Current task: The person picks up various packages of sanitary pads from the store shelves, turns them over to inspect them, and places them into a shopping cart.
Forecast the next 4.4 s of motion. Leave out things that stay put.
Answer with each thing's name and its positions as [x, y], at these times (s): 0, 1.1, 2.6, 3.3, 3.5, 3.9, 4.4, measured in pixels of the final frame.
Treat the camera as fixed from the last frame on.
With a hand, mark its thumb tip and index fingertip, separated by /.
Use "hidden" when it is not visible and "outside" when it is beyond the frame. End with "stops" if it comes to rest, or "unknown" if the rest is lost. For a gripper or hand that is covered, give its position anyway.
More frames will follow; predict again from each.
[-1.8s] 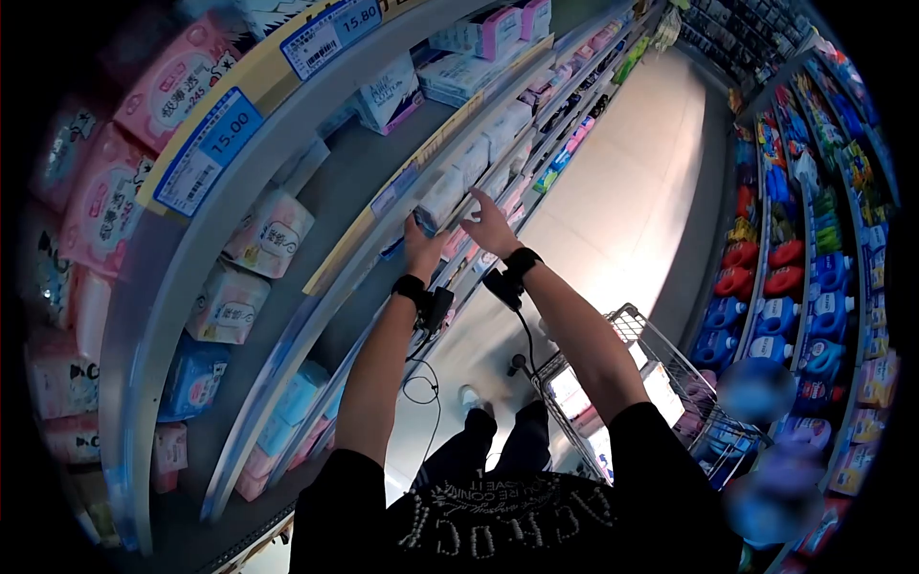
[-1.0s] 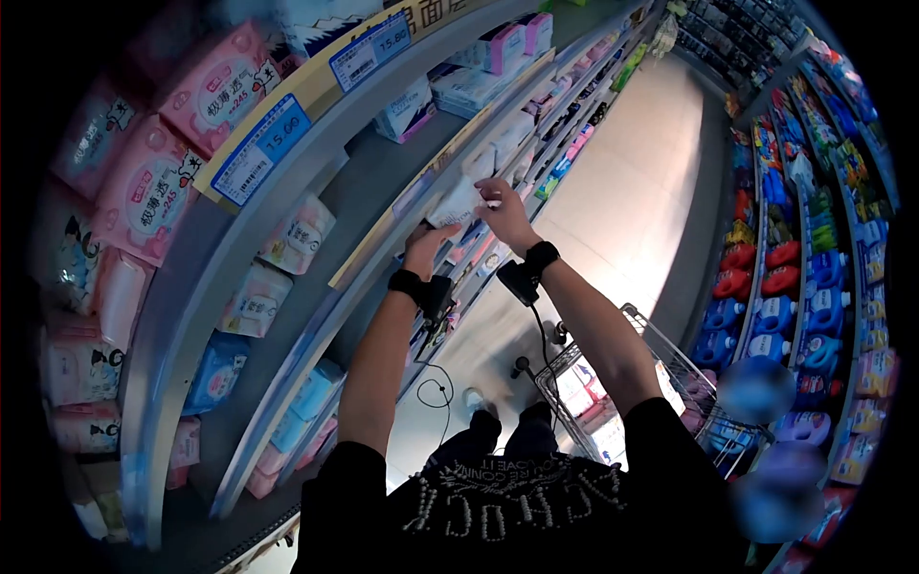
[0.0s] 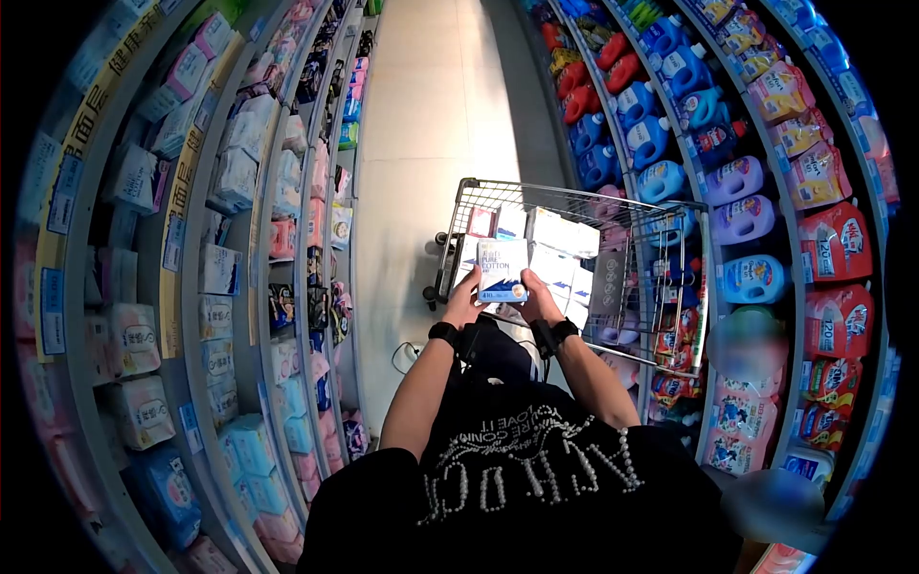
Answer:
white and blue sanitary pad pack: [503, 270] [491, 267] [507, 250] stops
white and blue sanitary pad pack: [220, 268] [220, 268] [220, 268] [220, 268] [220, 268] [242, 254] [278, 233]
left hand: [474, 265]/[485, 266] [482, 264]/[481, 271] [474, 263]/[471, 263] [284, 292]/[282, 285] [226, 304]/[218, 298] [226, 309]/[220, 300] [243, 263]/[251, 253]
right hand: [525, 269]/[514, 266] [509, 262]/[494, 272] [498, 267]/[500, 267] [336, 233]/[335, 221] [227, 274]/[218, 238] [213, 286]/[199, 251] [279, 224]/[295, 201]

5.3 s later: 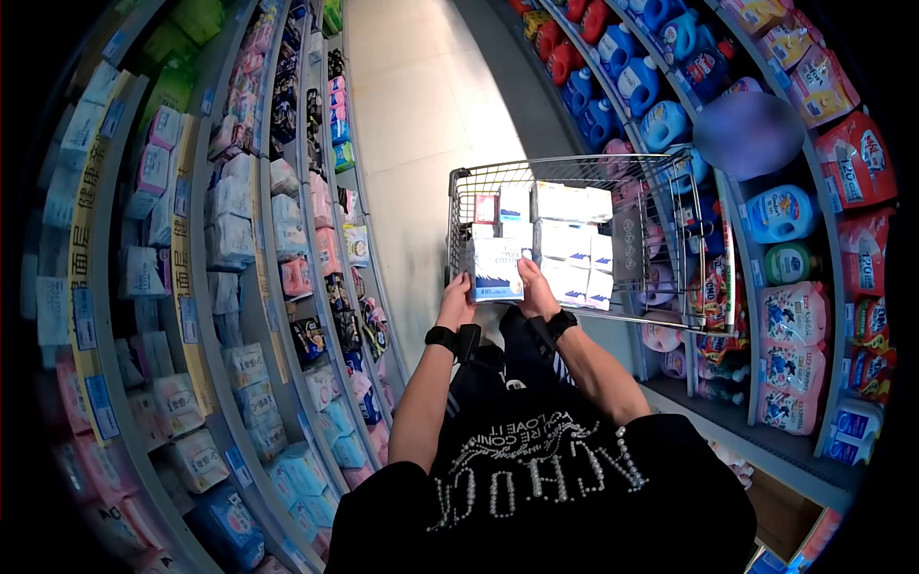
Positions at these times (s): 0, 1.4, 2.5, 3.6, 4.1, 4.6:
white and blue sanitary pad pack: [498, 268] [529, 202] [500, 279] [511, 292] [518, 296] [526, 296]
left hand: [465, 269]/[476, 266] [514, 192]/[517, 192] [489, 276]/[479, 263] [501, 285]/[492, 280] [508, 299]/[506, 297] [516, 296]/[508, 284]
right hand: [520, 260]/[511, 255] [553, 189]/[548, 188] [509, 270]/[514, 261] [518, 298]/[520, 293] [522, 305]/[530, 294] [533, 314]/[532, 307]

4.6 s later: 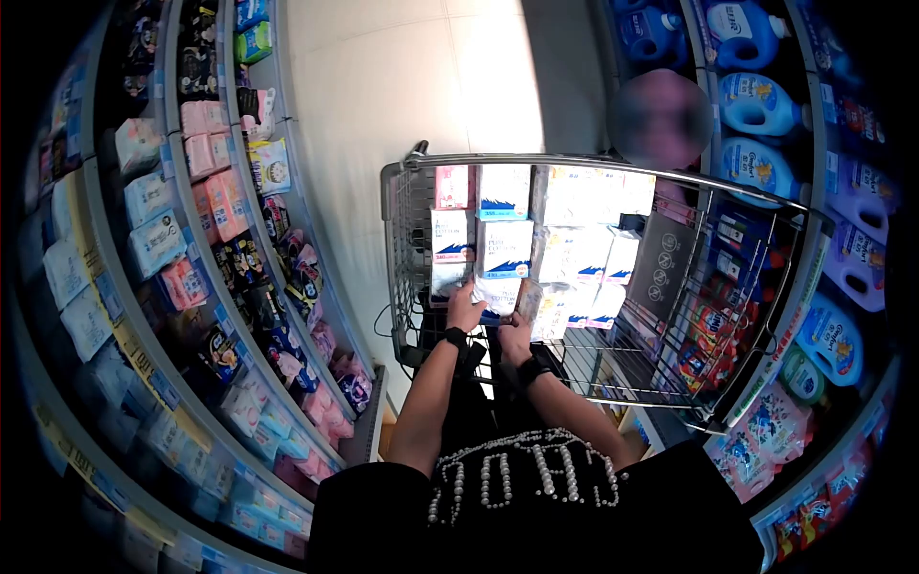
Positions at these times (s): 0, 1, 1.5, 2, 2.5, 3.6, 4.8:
white and blue sanitary pad pack: [86, 321] [86, 321] [86, 321] [84, 318] [75, 353] [445, 440] [486, 186]
left hand: [482, 299]/[474, 275] [260, 412]/[259, 397] [136, 429]/[130, 405] [90, 336]/[91, 334] [67, 385]/[73, 370] [379, 437]/[414, 408] [472, 197]/[444, 178]
right hand: [501, 323]/[502, 309] [317, 373]/[315, 359] [119, 384]/[114, 354] [82, 327]/[75, 291] [59, 349]/[59, 317] [504, 453]/[468, 418] [504, 194]/[508, 178]

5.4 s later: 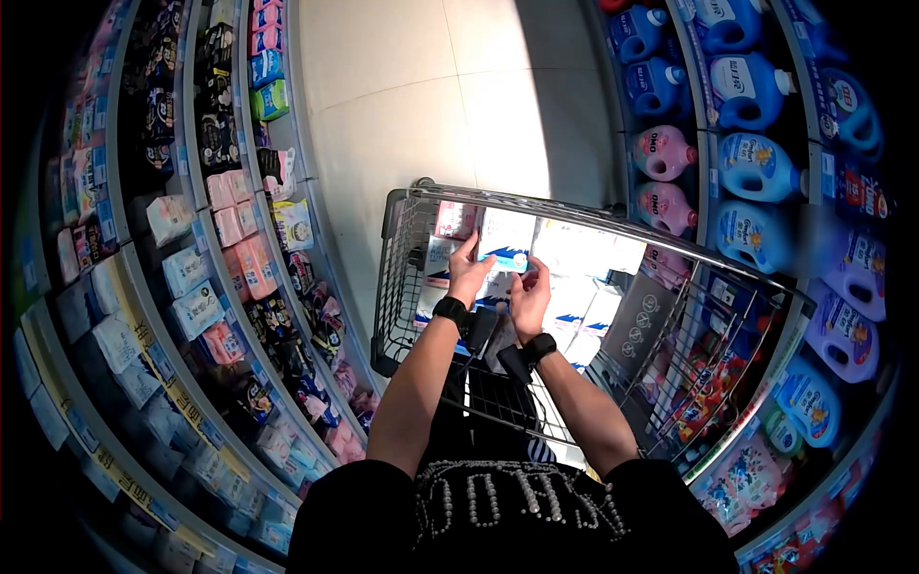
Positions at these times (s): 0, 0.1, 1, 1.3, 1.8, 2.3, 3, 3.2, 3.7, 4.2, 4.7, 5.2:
white and blue sanitary pad pack: [507, 238] [508, 238] [421, 84] stops
white and blue sanitary pad pack: [118, 342] [118, 342] [118, 342] [118, 342] [118, 342] [118, 342] [122, 366] [216, 413] [372, 428] [427, 382] [414, 261] [378, 139]
metal wire shopping cart: [574, 316] [574, 316] [554, 327] [516, 349] [456, 389] [552, 92] stops
left hand: [495, 254]/[483, 228] [497, 252]/[485, 224] [400, 304]/[391, 283] [382, 337]/[375, 315] [333, 383]/[333, 370] [191, 426]/[184, 410] [207, 453]/[201, 434] [235, 460]/[206, 433] [361, 476]/[360, 446] [356, 442]/[392, 398] [394, 296]/[404, 285] [372, 151]/[381, 155]
right hand: [515, 275]/[528, 255] [517, 272]/[532, 249] [492, 334]/[489, 325] [484, 355]/[483, 339] [381, 380]/[380, 367] [153, 386]/[123, 354] [98, 400]/[100, 355] [182, 445]/[189, 408] [377, 461]/[355, 434] [472, 414]/[426, 370] [431, 246]/[428, 228] [389, 131]/[401, 124]

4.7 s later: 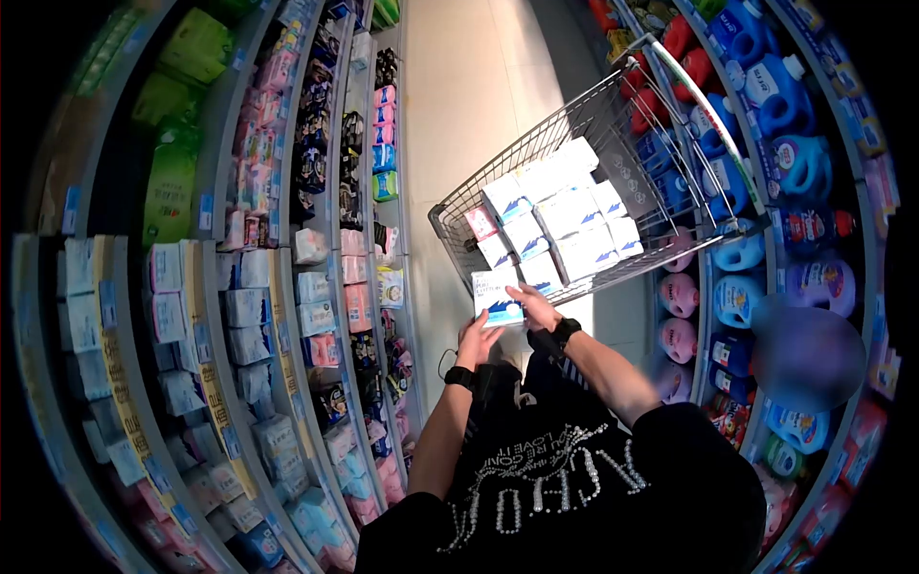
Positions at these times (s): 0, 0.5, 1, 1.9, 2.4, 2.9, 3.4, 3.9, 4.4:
white and blue sanitary pad pack: [497, 297] [476, 229] [473, 217] [464, 216] stops
white and pink sanitary pad pack: [167, 317] [167, 317] [167, 317] [167, 317] [167, 317] [167, 317] [167, 317] [170, 319] [173, 337]
metal wire shopping cart: [589, 201] [589, 201] [589, 201] [567, 206] [571, 225] stops
left hand: [486, 309]/[490, 309] [473, 237]/[476, 241] [473, 224]/[473, 227] [469, 282]/[474, 280] [417, 316]/[424, 305] [344, 364]/[351, 357] [193, 372]/[192, 355] [159, 349]/[163, 344] [159, 359]/[166, 353]
right hand: [509, 284]/[506, 281] [486, 226]/[491, 222] [489, 229]/[484, 233] [484, 284]/[482, 287] [460, 294]/[457, 292] [377, 323]/[379, 322] [207, 334]/[198, 310] [156, 354]/[135, 316] [174, 375]/[157, 331]

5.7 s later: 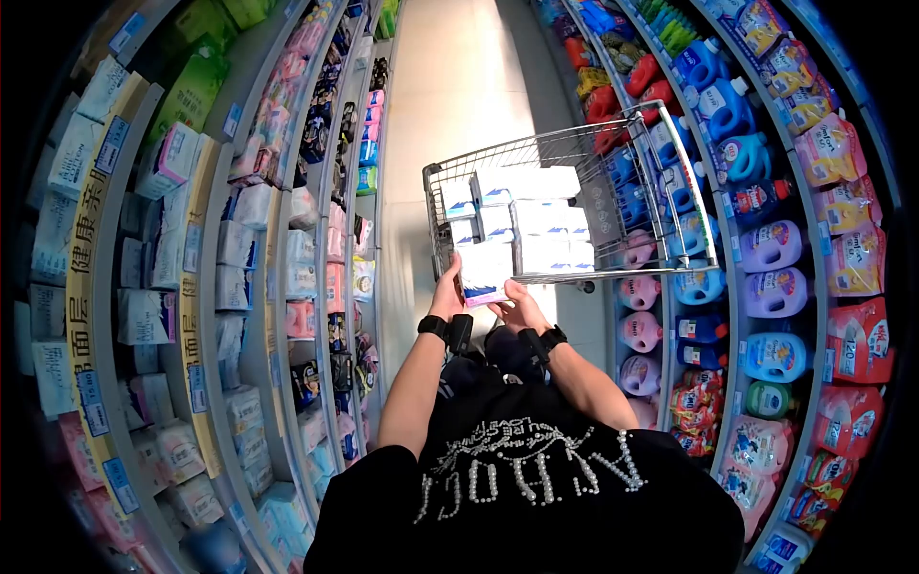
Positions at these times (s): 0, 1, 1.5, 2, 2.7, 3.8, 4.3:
white and pink sanitary pad pack: [485, 271] [565, 237] [588, 259] hidden hidden hidden hidden
white and pink sanitary pad pack: [172, 155] [172, 155] [172, 155] [172, 155] [172, 155] [292, 159] [454, 175]
left hand: [456, 251]/[476, 252] [563, 226]/[554, 228] [579, 262]/[577, 258] [532, 228]/[525, 229] [222, 243]/[222, 232] [266, 162]/[261, 155] [412, 154]/[432, 152]
right hand: [509, 279]/[501, 277] [585, 223]/[582, 224] [598, 253]/[597, 250] [587, 229]/[584, 230] [299, 184]/[299, 164] [321, 147]/[314, 143] [485, 170]/[475, 159]

